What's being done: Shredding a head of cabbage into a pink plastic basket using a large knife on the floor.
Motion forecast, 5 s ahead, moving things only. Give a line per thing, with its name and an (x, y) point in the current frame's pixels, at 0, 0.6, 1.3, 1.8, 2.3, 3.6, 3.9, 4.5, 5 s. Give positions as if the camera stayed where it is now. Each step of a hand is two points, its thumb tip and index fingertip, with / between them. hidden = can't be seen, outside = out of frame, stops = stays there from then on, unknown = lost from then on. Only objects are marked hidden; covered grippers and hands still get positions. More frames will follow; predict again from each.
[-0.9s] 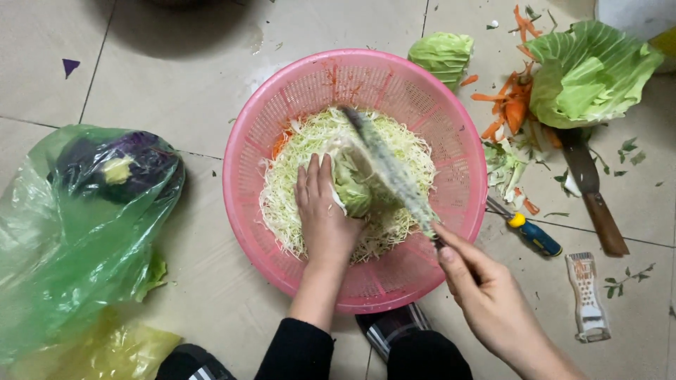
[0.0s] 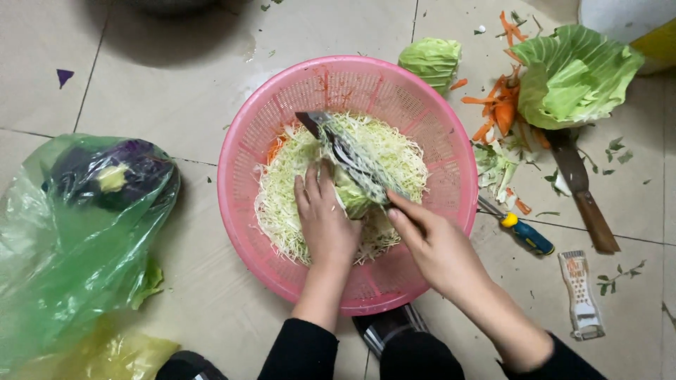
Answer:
large wide-bladed shredding knife: (359, 169) (360, 192) (355, 184) (352, 185) (350, 180) (360, 199) (355, 166) (353, 182) (361, 195)
partly shredded green cabbage head: (353, 185) (345, 191) (344, 193) (342, 195) (343, 200) (342, 194) stops
left hand: (363, 216)/(330, 163) (363, 213)/(341, 174) (357, 228)/(322, 171) (349, 230)/(325, 178) (345, 232)/(320, 186) (353, 229)/(310, 174) (363, 225)/(319, 165) (348, 231)/(312, 178) (358, 227)/(319, 170)
right hand: (396, 224)/(393, 201) (410, 255)/(400, 230) (397, 244)/(389, 218) (391, 244)/(383, 219) (388, 239)/(386, 215) (401, 256)/(390, 228) (393, 217)/(380, 196) (392, 242)/(384, 215) (404, 253)/(395, 230)

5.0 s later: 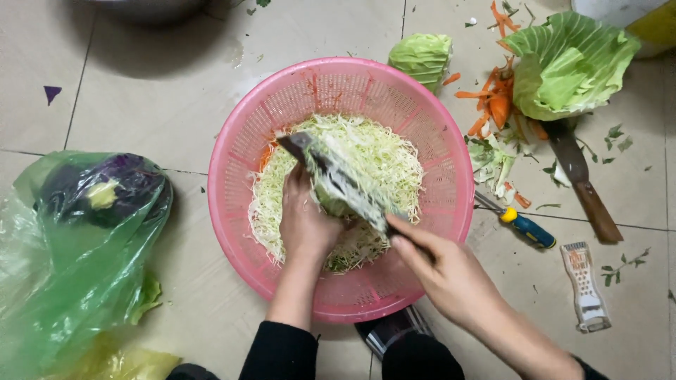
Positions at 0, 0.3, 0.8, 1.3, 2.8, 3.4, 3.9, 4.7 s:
large wide-bladed shredding knife: (352, 190) (339, 184) (343, 155) (389, 192) (325, 181) (347, 209) (346, 188) (355, 204)
partly shredded green cabbage head: (336, 185) (334, 193) (336, 185) (344, 182) (320, 186) (321, 194) (324, 184) (318, 189)
left hand: (352, 221)/(309, 165) (334, 205)/(298, 177) (355, 229)/(306, 163) (358, 221)/(307, 160) (333, 216)/(288, 178) (337, 215)/(308, 180) (321, 218)/(304, 165) (310, 182)/(298, 162)
right hand: (398, 247)/(389, 223) (382, 243)/(377, 219) (380, 201)/(370, 183) (443, 265)/(416, 250) (374, 244)/(362, 218) (401, 280)/(390, 248) (391, 247)/(381, 221) (411, 275)/(400, 243)

